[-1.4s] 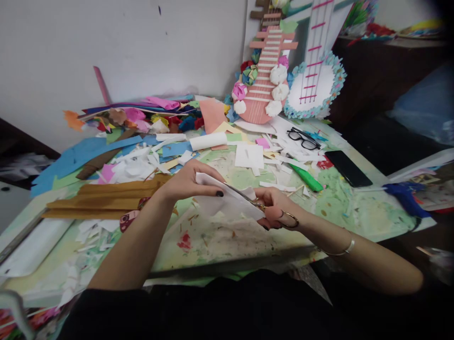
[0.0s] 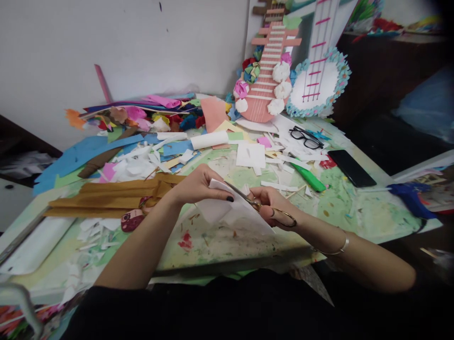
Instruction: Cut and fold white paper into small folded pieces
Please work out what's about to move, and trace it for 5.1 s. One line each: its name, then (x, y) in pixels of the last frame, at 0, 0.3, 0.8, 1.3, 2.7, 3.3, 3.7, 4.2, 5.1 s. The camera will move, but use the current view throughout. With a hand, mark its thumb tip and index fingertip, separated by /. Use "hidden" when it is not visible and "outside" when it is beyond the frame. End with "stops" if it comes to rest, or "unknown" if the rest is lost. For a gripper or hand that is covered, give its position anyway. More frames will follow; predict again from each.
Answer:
white paper sheet: (231, 207) (230, 208) (233, 212) (232, 213) (240, 171) (249, 153) (250, 150) (262, 147) (252, 155)
narrow white paper strip: hidden hidden hidden (269, 229) (272, 170) (268, 167) (253, 168) (249, 181) (249, 181)
left hand: (232, 199)/(234, 195) (232, 199)/(232, 198) (238, 203)/(239, 201) (243, 207)/(240, 205) (255, 163)/(250, 161) (245, 149)/(240, 147) (249, 142)/(246, 141) (268, 134)/(266, 135) (244, 145)/(242, 137)
right hand: (262, 214)/(252, 208) (263, 216)/(254, 209) (263, 214)/(256, 208) (264, 212)/(257, 208) (271, 178)/(268, 181) (268, 172)/(273, 173) (258, 179)/(252, 179) (279, 144)/(281, 140) (269, 159)/(269, 155)

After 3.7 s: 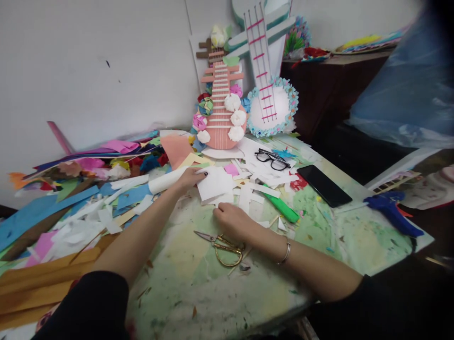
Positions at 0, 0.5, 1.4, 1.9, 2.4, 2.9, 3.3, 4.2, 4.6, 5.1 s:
white paper sheet: (214, 184) (221, 182) (219, 188) (218, 188) (218, 189) (222, 186) (223, 184) (223, 184) (190, 210) (173, 237)
narrow white paper strip: (216, 207) (212, 226) stops
left hand: (210, 177)/(209, 175) (222, 170)/(225, 168) (209, 179)/(207, 170) (205, 177)/(204, 172) (205, 179)/(204, 168) (222, 192)/(230, 188) (234, 205)/(231, 190) (219, 182)/(218, 191) (171, 201)/(175, 207) (147, 227)/(136, 224)
right hand: (222, 220)/(217, 219) (238, 177)/(242, 170) (235, 191)/(235, 186) (235, 190)/(233, 187) (236, 191)/(233, 189) (236, 190)/(234, 185) (236, 187)/(234, 186) (235, 185)/(237, 170) (207, 199)/(212, 188) (188, 224)/(189, 213)

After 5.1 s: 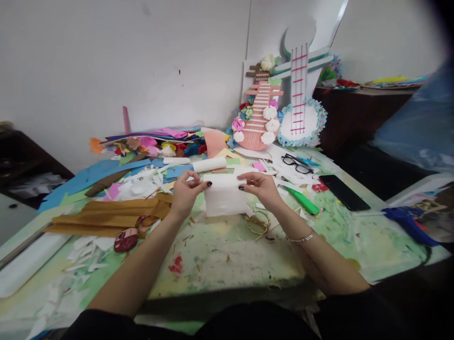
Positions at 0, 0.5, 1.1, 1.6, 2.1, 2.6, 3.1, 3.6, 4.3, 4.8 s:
white paper sheet: (226, 195) (226, 199) (224, 198) (224, 202) (225, 209) (225, 204) (227, 232) (229, 231) (226, 230) (235, 225)
left hand: (210, 183)/(200, 181) (210, 192)/(208, 186) (208, 190)/(207, 185) (207, 190)/(208, 189) (212, 192)/(209, 188) (207, 194)/(209, 188) (225, 204)/(229, 209) (228, 213)/(227, 213) (226, 212)/(224, 212) (225, 210)/(224, 209)
right hand: (240, 187)/(239, 180) (241, 190)/(241, 185) (242, 191)/(240, 187) (242, 192)/(240, 193) (240, 193)/(241, 190) (242, 192)/(243, 193) (232, 207)/(235, 208) (229, 208)/(229, 208) (243, 200)/(243, 202) (234, 204)/(235, 206)

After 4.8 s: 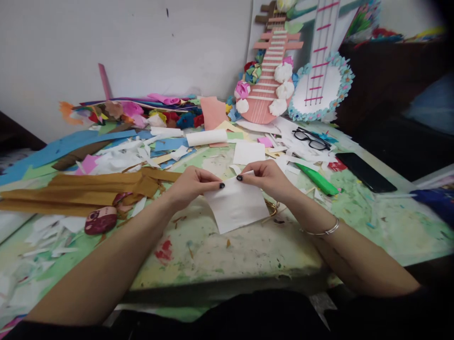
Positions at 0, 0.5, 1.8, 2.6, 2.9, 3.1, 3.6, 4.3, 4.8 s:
white paper sheet: (238, 204) (241, 193) (227, 181) (223, 185) (222, 185) (221, 184) (225, 179) (223, 183) (219, 183)
left hand: (225, 186)/(224, 185) (216, 179)/(216, 179) (222, 179)/(220, 174) (216, 169)/(215, 169) (214, 168)/(213, 169) (215, 167)/(214, 168) (207, 158)/(208, 166) (217, 170)/(210, 162) (209, 165)/(205, 160)
right hand: (238, 178)/(238, 181) (249, 169)/(250, 170) (236, 188)/(234, 167) (238, 180)/(240, 173) (237, 177)/(238, 177) (239, 173)/(238, 176) (244, 169)/(240, 169) (239, 174)/(236, 172) (246, 173)/(244, 174)

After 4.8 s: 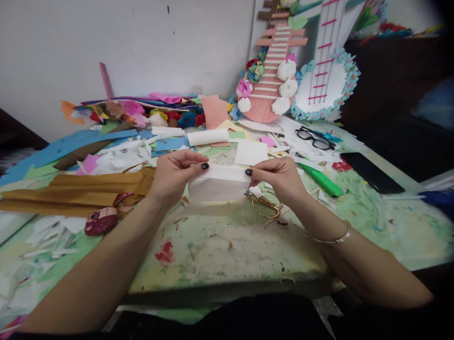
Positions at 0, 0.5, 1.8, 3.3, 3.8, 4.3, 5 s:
gold-handled scissors: (262, 202) (262, 202) (255, 185) (249, 187) (248, 186) (247, 187) (247, 191)
white paper sheet: (221, 184) (207, 204) (202, 176) (210, 188) (209, 187) (209, 184) (205, 193)
left hand: (211, 165)/(206, 160) (209, 181)/(209, 175) (197, 161)/(192, 156) (205, 177)/(204, 170) (204, 176)/(202, 167) (201, 174)/(201, 161) (200, 180)/(198, 178)
right hand: (249, 173)/(246, 175) (263, 192)/(267, 193) (278, 159)/(247, 198) (274, 187)/(243, 208) (269, 187)/(246, 203) (268, 189)/(241, 203) (266, 198)/(234, 204)

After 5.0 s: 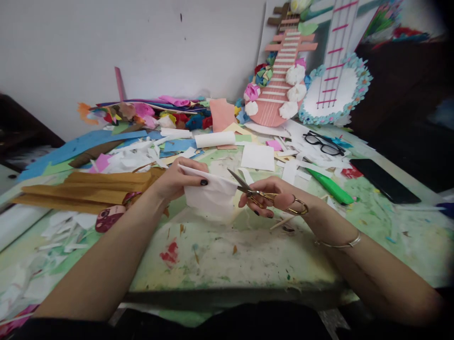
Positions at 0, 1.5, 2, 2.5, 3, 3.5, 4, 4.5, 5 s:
gold-handled scissors: (255, 195) (246, 203) (246, 203) (250, 208) (248, 210) (250, 206) (251, 205) stops
white paper sheet: (211, 195) (209, 207) (208, 202) (210, 204) (212, 208) (210, 202) (213, 203) stops
left hand: (207, 182)/(205, 180) (206, 195)/(217, 190) (204, 191)/(208, 185) (211, 199)/(217, 193) (212, 202)/(222, 198) (210, 195)/(211, 192) (213, 190)/(211, 189) (214, 191)/(211, 191) (223, 194)/(218, 194)
right hand: (275, 204)/(241, 207) (259, 214)/(242, 209) (258, 213)/(241, 207) (256, 216)/(244, 210) (257, 213)/(237, 206) (254, 207)/(239, 203) (254, 210)/(239, 201) (254, 206)/(238, 200) (250, 203)/(235, 198)

